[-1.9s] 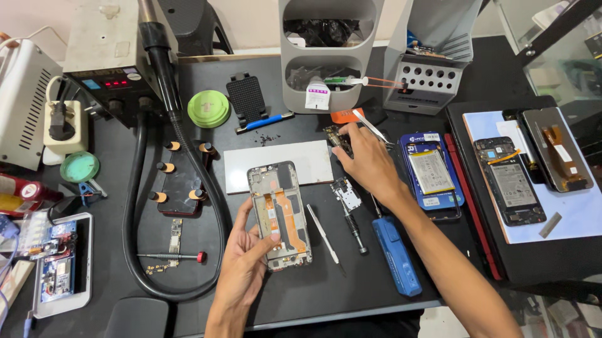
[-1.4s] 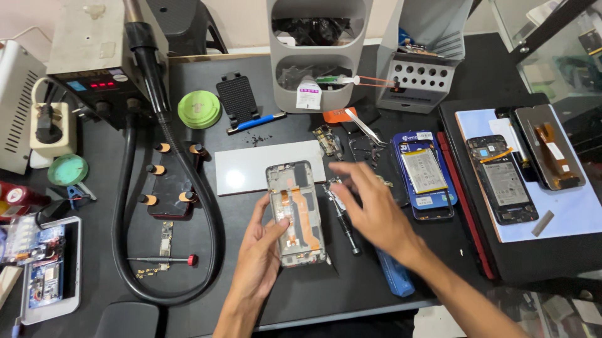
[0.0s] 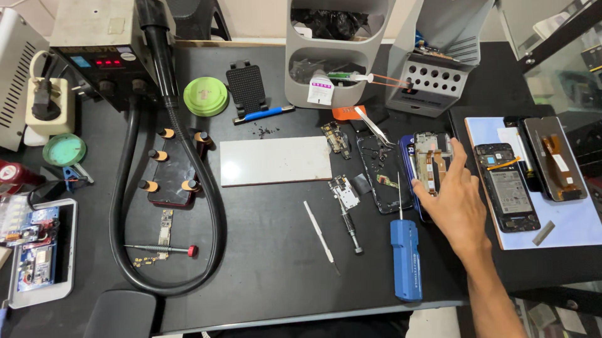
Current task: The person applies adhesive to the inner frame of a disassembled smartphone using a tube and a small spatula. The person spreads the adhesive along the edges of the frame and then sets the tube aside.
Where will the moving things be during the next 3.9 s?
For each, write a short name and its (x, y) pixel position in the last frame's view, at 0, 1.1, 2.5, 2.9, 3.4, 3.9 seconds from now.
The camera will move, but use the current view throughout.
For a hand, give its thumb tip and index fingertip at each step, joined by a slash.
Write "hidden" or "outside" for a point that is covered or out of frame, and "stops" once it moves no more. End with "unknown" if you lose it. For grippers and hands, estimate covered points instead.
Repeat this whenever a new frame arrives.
dark metal precision screwdriver: (349, 226) (348, 215) (343, 188) (342, 190) (396, 157) (394, 168)
left hand: outside/(413, 316) outside/(401, 335) (320, 229)/(321, 222) (316, 202)/(306, 188) (331, 204)/(330, 188) (353, 210)/(348, 192)
right hand: (413, 185)/(458, 140) (341, 222)/(350, 203) (348, 166)/(329, 174) (349, 166)/(329, 175) (384, 154)/(381, 161) (390, 152)/(372, 169)

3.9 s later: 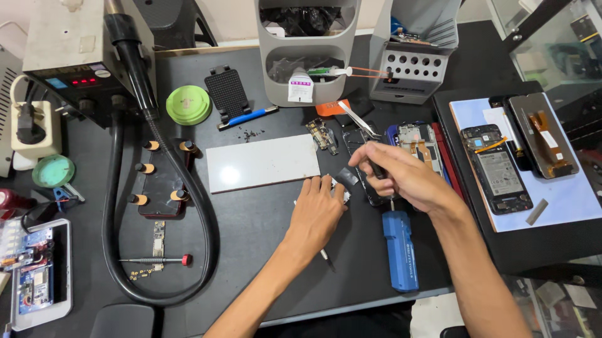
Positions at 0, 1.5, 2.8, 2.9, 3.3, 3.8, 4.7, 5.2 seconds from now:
dark metal precision screwdriver: (374, 164) (355, 165) (355, 170) (351, 173) (338, 185) (338, 178) (320, 185) hidden
metal board shield with black flap: (342, 191) (244, 134) stops
thin silver spatula knife: (324, 253) (324, 253) (290, 112) (293, 111) (296, 107) (293, 109) (282, 117) (282, 117)
left hand: (343, 208)/(336, 191) (265, 147)/(259, 127) (261, 123)/(265, 112) (267, 121)/(271, 110) (277, 113)/(281, 105) (269, 116)/(274, 110) (248, 230)/(242, 224) (245, 237)/(240, 228)
right hand: (370, 148)/(355, 167) (330, 173)/(336, 171) (351, 179)/(342, 167) (346, 181)/(336, 167) (332, 190)/(330, 170) (330, 187)/(330, 172) (295, 185)/(298, 168) (271, 192)/(260, 167)

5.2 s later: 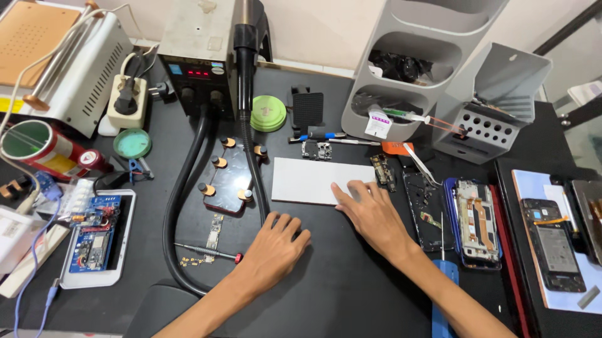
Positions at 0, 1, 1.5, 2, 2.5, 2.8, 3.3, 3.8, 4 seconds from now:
phone midframe with orange flex cables: (477, 222) (477, 222) (477, 222) (477, 222) (477, 222) (468, 213) (467, 212) (463, 209) (464, 202)
blue phone back cover: (472, 226) (472, 226) (472, 226) (472, 226) (472, 226) (472, 226) (472, 226) (443, 205) (443, 201)
right hand: (337, 209)/(333, 183) (336, 207)/(336, 194) (363, 190)/(377, 187) (378, 199)/(383, 199) (426, 214)/(438, 193) (455, 230)/(489, 218) (455, 234)/(488, 221) (454, 232)/(487, 218) (452, 221)/(485, 208)

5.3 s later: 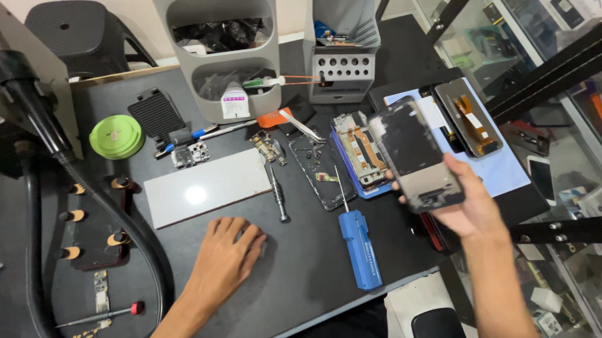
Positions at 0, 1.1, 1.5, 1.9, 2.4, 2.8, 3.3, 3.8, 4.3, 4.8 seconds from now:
black phone inner frame with silver plate: (416, 157) (243, 265) (239, 286) (234, 276) (243, 261) (234, 263) (237, 258) stops
white and purple adhesive tube: (234, 101) (234, 101) (234, 101) (234, 101) (234, 101) (224, 92) (258, 213) (287, 247) (323, 199) (340, 188)
left hand: (261, 243)/(258, 235) (211, 256)/(231, 260) (212, 261)/(233, 262) (224, 263)/(223, 261) (246, 247)/(236, 233) (217, 245)/(223, 227) (218, 242)/(213, 236) (243, 228)/(242, 264) (239, 175)/(234, 194) (204, 193)/(202, 176)
right hand: (447, 153)/(406, 148) (258, 268)/(245, 260) (251, 264)/(246, 260) (254, 253)/(253, 241) (237, 133)/(230, 94) (227, 100)/(230, 87) (264, 207)/(262, 211) (304, 257)/(284, 237) (326, 210)/(327, 187) (342, 199)/(342, 177)

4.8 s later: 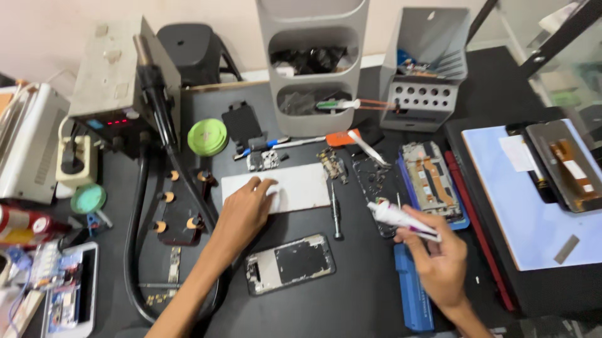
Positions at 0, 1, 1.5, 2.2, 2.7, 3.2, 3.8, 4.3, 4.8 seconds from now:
black phone inner frame with silver plate: (290, 264) (292, 266) (296, 273) (320, 333) (328, 332) (330, 335) (328, 332) (295, 295) (297, 277)
white and purple adhesive tube: (403, 220) (408, 223) (395, 240) (378, 242) (367, 247) (365, 248) (345, 267) (364, 248) (366, 246)
left hand: (272, 199)/(273, 183) (284, 296)/(279, 243) (266, 233)/(295, 214) (279, 283)/(327, 265) (282, 282)/(332, 266) (284, 281)/(340, 272) (279, 286)/(338, 276) (300, 280)/(302, 267) (310, 262)/(309, 248)
right hand: (403, 231)/(406, 209) (423, 220)/(405, 220) (410, 236)/(392, 233) (395, 232)/(375, 240) (385, 237)/(365, 248) (384, 238)/(365, 252) (349, 285)/(348, 267) (366, 250)/(379, 245) (365, 253)/(375, 242)

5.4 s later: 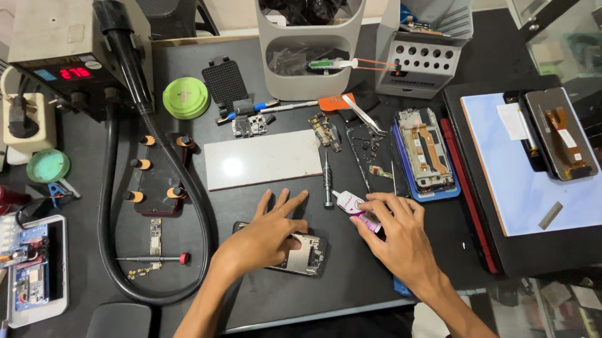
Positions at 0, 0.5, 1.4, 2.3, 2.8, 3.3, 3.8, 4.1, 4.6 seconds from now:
thin silver spatula knife: (290, 106) (290, 106) (286, 117) (348, 279) (343, 288) (334, 284) (328, 280) (323, 272) (324, 283)
black phone inner frame with silver plate: (280, 248) (281, 251) (278, 248) (275, 241) (274, 240) (272, 236) stops
left hand: (294, 248)/(305, 234) (249, 258)/(280, 217) (256, 296)/(296, 232) (268, 259)/(287, 231) (257, 257)/(289, 232) (246, 255)/(289, 229) (251, 258)/(285, 228) (255, 258)/(279, 227) (257, 260)/(279, 229)
right hand: (356, 225)/(364, 210) (344, 199)/(346, 188) (306, 113)/(303, 109) (329, 270)/(336, 263) (327, 281)/(335, 274) (319, 273)/(323, 267) (309, 267)/(312, 262) (310, 264)/(311, 254) (313, 276)/(312, 262)

